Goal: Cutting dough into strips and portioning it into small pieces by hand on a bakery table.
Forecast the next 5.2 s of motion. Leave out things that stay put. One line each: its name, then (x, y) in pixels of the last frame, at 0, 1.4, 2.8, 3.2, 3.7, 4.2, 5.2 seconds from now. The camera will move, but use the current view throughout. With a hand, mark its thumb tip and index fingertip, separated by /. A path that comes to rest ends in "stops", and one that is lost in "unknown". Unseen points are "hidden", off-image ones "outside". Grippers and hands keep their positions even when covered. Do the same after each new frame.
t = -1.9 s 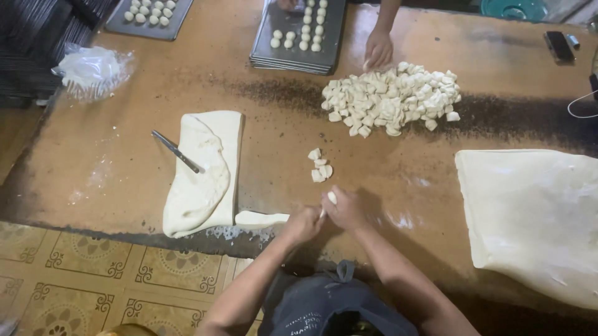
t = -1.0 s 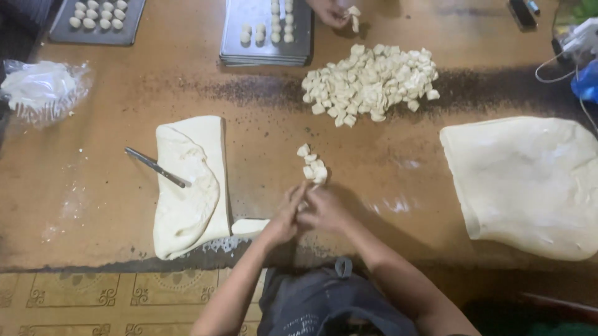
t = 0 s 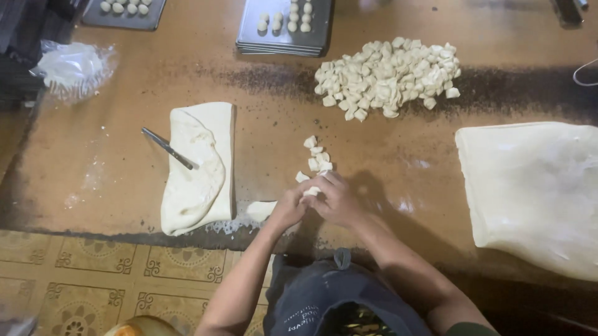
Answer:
short dough strip: (273, 208) (309, 203) (318, 222) (286, 187) (317, 178) (327, 206) (334, 200)
left hand: (311, 197)/(323, 182) (317, 206)/(318, 205) (329, 222)/(332, 224) (283, 160)/(277, 157) (322, 184)/(330, 166) (324, 215)/(319, 220) (330, 207)/(341, 173)
right hand: (299, 198)/(301, 189) (305, 192)/(313, 190) (323, 196)/(332, 191) (288, 187)/(291, 165) (306, 185)/(306, 175) (325, 189)/(335, 194) (330, 205)/(331, 198)

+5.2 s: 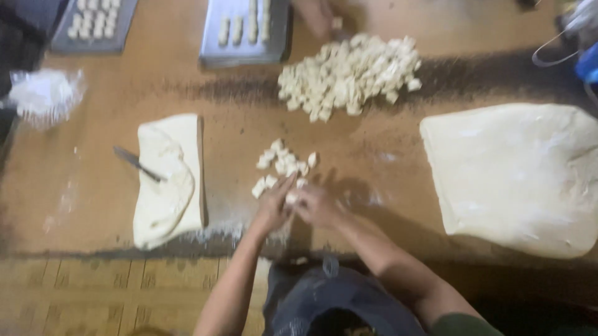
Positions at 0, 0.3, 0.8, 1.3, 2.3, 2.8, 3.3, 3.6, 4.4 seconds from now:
knife: (139, 165) (139, 165) (139, 165) (139, 165) (139, 165) (139, 165) (139, 165) (136, 164) (264, 236)
short dough strip: (292, 198) (313, 223) (289, 192) hidden hidden hidden hidden hidden hidden
left hand: (290, 205)/(297, 171) (322, 224)/(324, 226) (291, 198)/(284, 201) (270, 171)/(271, 149) unknown
right hand: (289, 203)/(289, 196) (311, 196)/(319, 187) (287, 178)/(290, 182) (278, 183)/(303, 149) (367, 210)/(369, 203) (341, 225)/(344, 224) (189, 195)/(201, 198) (100, 180)/(103, 177) (216, 259)/(221, 255)

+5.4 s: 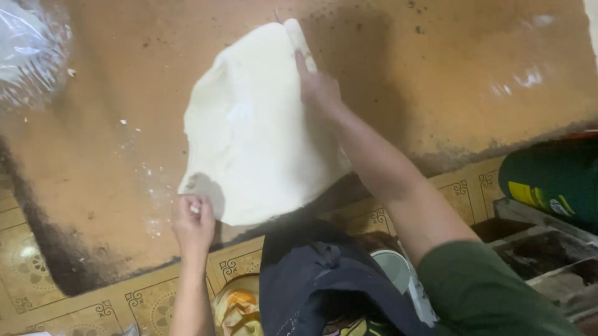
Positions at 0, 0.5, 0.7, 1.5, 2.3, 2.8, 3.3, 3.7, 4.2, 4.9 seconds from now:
knife: (299, 61) (377, 217) (322, 113) (368, 239) (332, 184) (279, 94) (315, 179) (324, 178) (254, 100) (346, 180)
smaller dough sheet: (259, 126) (267, 129) (255, 126) (257, 137) (252, 131) (244, 137) (242, 141) (242, 141) (233, 148) (227, 152)
left hand: (205, 201)/(200, 211) (264, 219)/(245, 224) (261, 218)/(245, 222) (254, 216)/(242, 223) (253, 215)/(243, 215) (254, 217)/(245, 217) (252, 214)/(243, 212) (251, 216)/(243, 214) (249, 213)/(240, 214) (303, 260)/(295, 236)
right hand: (305, 70)/(302, 74) (392, 249)/(383, 223) (337, 151)/(326, 119) (386, 263)/(372, 231) (337, 221)/(324, 183) (288, 137)/(277, 101) (324, 211)/(314, 191) (337, 218)/(325, 188) (266, 130)/(247, 98) (349, 237)/(350, 202)

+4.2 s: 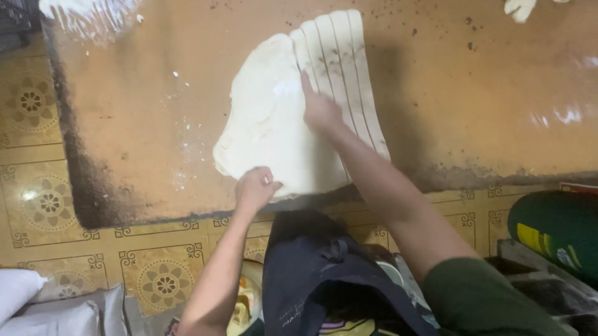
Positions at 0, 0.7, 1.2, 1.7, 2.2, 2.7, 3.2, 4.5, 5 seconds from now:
knife: (306, 79) (387, 170) (282, 119) (292, 123) stops
long dough strip: (301, 51) (301, 51) (317, 113) (357, 129) (430, 119) (406, 131) (388, 120) (374, 121) (372, 123)
left hand: (280, 184)/(271, 184) (331, 233)/(328, 209) (310, 161)/(313, 148) (339, 145)/(313, 105) (398, 151)/(404, 119) (503, 145)/(509, 137) (498, 126)/(500, 116) (464, 131)/(466, 130) (471, 132)/(485, 100)
right hand: (314, 108)/(303, 74) (381, 220)/(387, 187) (289, 46)/(292, 37) (390, 123)/(399, 107) (569, 147)/(586, 139) (566, 141)/(556, 141) (525, 128)/(534, 112) (479, 122)/(485, 114) (465, 126)/(467, 120)

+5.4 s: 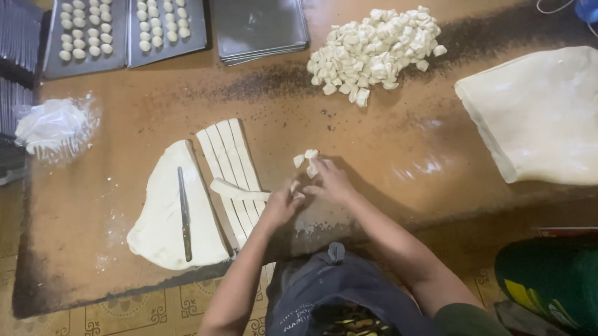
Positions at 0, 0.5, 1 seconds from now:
left hand: (302, 202)/(304, 179) (307, 202)/(311, 202) (298, 189)/(299, 192)
right hand: (305, 190)/(309, 169) (301, 181)/(315, 176) (287, 185)/(294, 177)

